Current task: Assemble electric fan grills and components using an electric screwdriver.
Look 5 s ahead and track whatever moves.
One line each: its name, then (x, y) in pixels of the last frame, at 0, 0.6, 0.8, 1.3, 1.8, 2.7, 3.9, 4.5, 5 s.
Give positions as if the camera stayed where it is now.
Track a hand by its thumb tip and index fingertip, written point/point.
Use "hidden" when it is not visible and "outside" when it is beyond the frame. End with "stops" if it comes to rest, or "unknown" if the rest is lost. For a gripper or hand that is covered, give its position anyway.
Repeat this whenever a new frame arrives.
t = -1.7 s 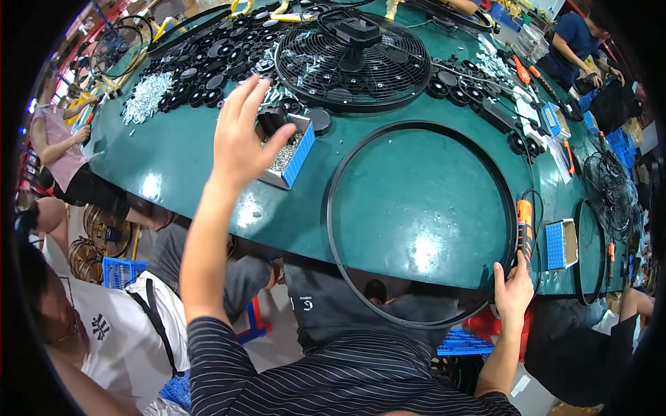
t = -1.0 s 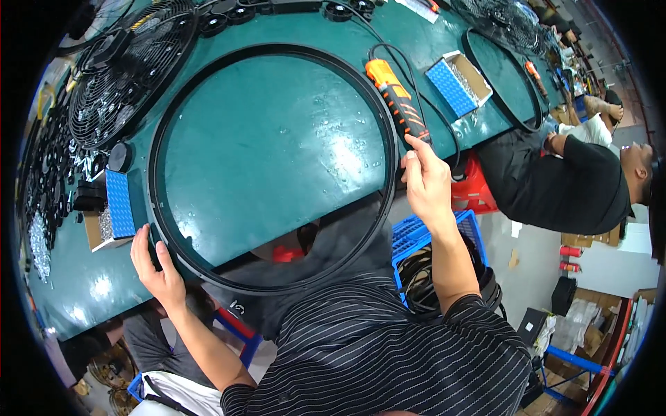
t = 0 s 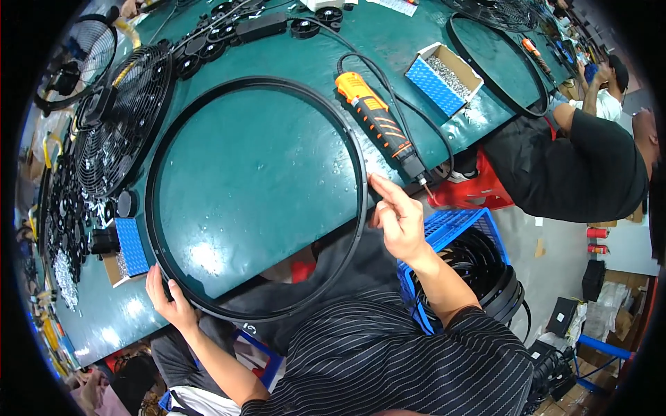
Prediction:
black plastic fan ring: (257, 198) (251, 184) (259, 180) (270, 177) (260, 176) (247, 178) (265, 166) (258, 173) (258, 173)
left hand: (168, 283)/(156, 266) (205, 303)/(160, 289) (219, 329)/(165, 318) (210, 287)/(175, 272) (198, 272)/(173, 257) (184, 274)/(160, 257) (201, 262)/(171, 247) (201, 263)/(172, 249) (196, 269)/(168, 253)
right hand: (381, 205)/(375, 178) (384, 158)/(380, 131) (391, 152)/(386, 125) (391, 148)/(389, 123) (370, 160)/(371, 142) (351, 164)/(357, 149) (386, 144)/(383, 129) unknown

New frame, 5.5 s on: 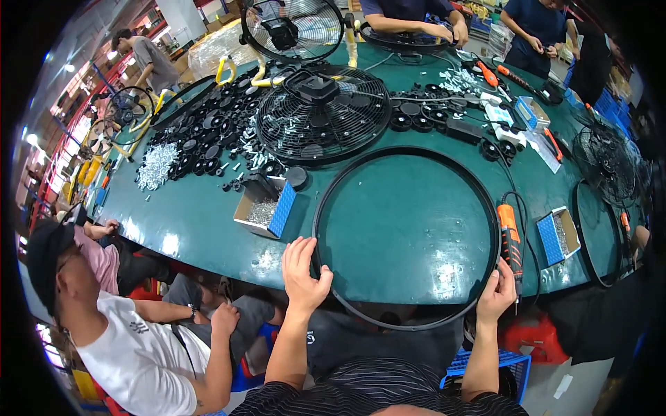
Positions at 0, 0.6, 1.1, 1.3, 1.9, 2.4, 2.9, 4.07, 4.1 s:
black wire fan grill with motor: (606, 160) (606, 160) (606, 160) (606, 160) (606, 160) (596, 147) (593, 146) (527, 135) (528, 132)
left hand: (322, 269)/(313, 243) (320, 267)/(308, 241) (448, 210)/(452, 178) (469, 226)/(479, 192) (472, 237)/(476, 199) (468, 237)/(476, 200) (474, 229)/(477, 193) (396, 120)/(403, 133) (377, 117)/(403, 134)
right hand: (497, 273)/(500, 262) (497, 278)/(506, 265) (590, 219)/(602, 208) (602, 218)/(612, 216) (605, 190)/(602, 197) (604, 166)/(602, 170) (611, 160)/(610, 158) (540, 184)/(538, 175) (538, 195)/(538, 181)

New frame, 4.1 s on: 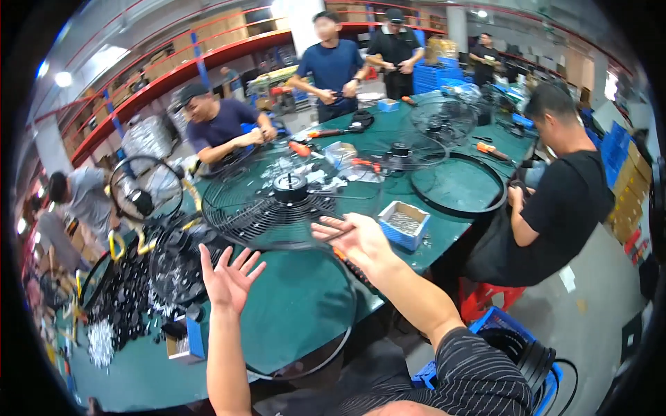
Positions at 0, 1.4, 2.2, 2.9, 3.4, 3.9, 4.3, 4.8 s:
black plastic fan ring: (288, 311) (288, 311) (321, 301) (322, 311) (321, 316) (320, 316) (321, 319) (319, 312)
black wire fan grill with motor: (290, 196) (220, 255) (272, 310) (276, 311) (296, 311) (275, 312) (276, 313) (295, 307)
left hand: (206, 247)/(235, 246) (283, 341)/(308, 334) (307, 389)/(314, 373) (323, 391)/(324, 379) (322, 395)/(321, 384) (322, 395)/(321, 384) (324, 396)/(322, 386) (312, 396)/(317, 380)
right hand: (344, 221)/(339, 212) (299, 303)/(270, 240) (307, 305)/(265, 272) (305, 300)/(266, 275) unknown

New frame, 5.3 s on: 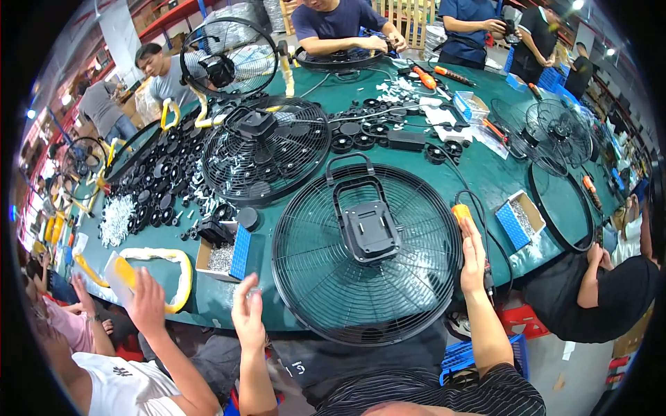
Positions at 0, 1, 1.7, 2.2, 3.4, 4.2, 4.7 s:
black plastic fan ring: (367, 255) (366, 250) (364, 247) (368, 241) (353, 246) (347, 237) (350, 247)
black wire fan grill with motor: (367, 248) (365, 241) (363, 233) (369, 230) (350, 235) (345, 226) (348, 238)
left hand: (256, 298)/(257, 282) (274, 260)/(268, 244) (271, 237)/(266, 226) (279, 230)/(275, 219) (244, 235)/(243, 223) (239, 225)/(249, 219) (247, 245)/(247, 232)
right hand: (468, 240)/(467, 219) (468, 242)/(464, 224) (471, 218)/(462, 206) (468, 213)/(459, 203) (473, 229)/(450, 210) (463, 226)/(446, 217) (458, 240)/(448, 224)

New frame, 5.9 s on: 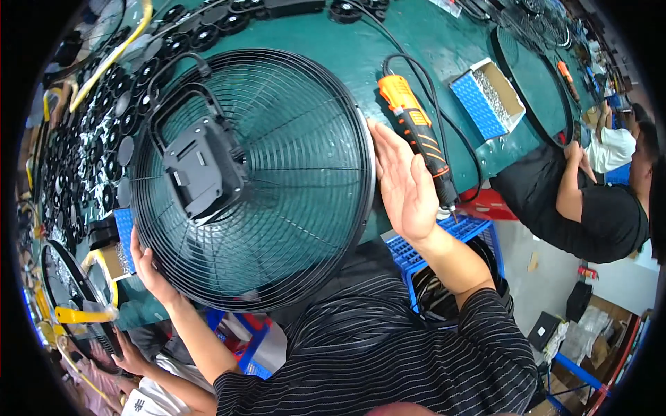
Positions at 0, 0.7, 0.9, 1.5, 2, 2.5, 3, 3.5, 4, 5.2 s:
black plastic fan ring: (254, 181) (251, 195) (254, 193) (254, 187) stops
black wire fan grill with motor: (241, 179) (238, 198) (241, 196) (244, 187) stops
orange and black electric screwdriver: (418, 137) (418, 137) (418, 137) (418, 137) (422, 131) (477, 91) (531, 142) (550, 215) (534, 193) (446, 63)
left hand: (145, 252)/(135, 226) (134, 275)/(125, 250) (133, 277)/(126, 251) (154, 255)/(137, 242) (142, 245)/(135, 243) (116, 246)/(114, 244) (186, 221)/(188, 209) (324, 216)/(335, 188) (330, 210)/(345, 185) (358, 127)/(367, 131)
right hand: (413, 155)/(378, 124) (362, 247)/(380, 175) (362, 246)/(380, 176) (432, 175)/(444, 137) (418, 150)/(427, 122) (460, 97)/(463, 65) (516, 129)/(519, 79) (578, 217)/(568, 109) (577, 203)/(563, 103) (402, 58)/(405, 54)

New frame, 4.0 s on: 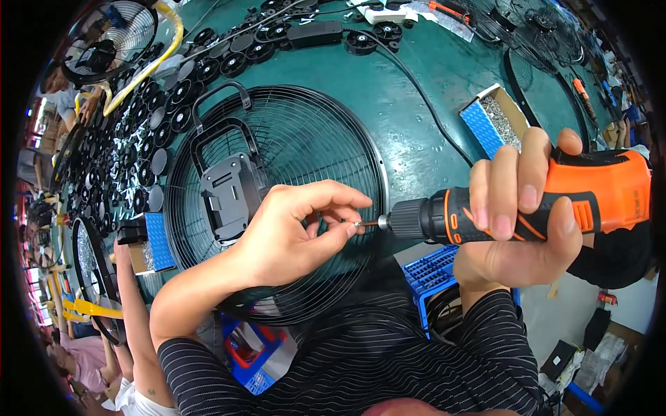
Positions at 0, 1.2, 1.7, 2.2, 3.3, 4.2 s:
orange and black electric screwdriver: (526, 204) (453, 89) (437, 84) (428, 93) (388, 79) (362, 65)
left hand: (348, 227)/(363, 205) (379, 151)/(388, 156) (367, 155)/(372, 159) (371, 155)/(377, 157) (371, 146)/(387, 136) (365, 146)/(382, 135)
right hand: (576, 214)/(559, 117) (414, 86)/(417, 82) (400, 93)/(403, 89) (376, 103)/(378, 95) (348, 90)/(356, 66) (341, 98)/(343, 57)

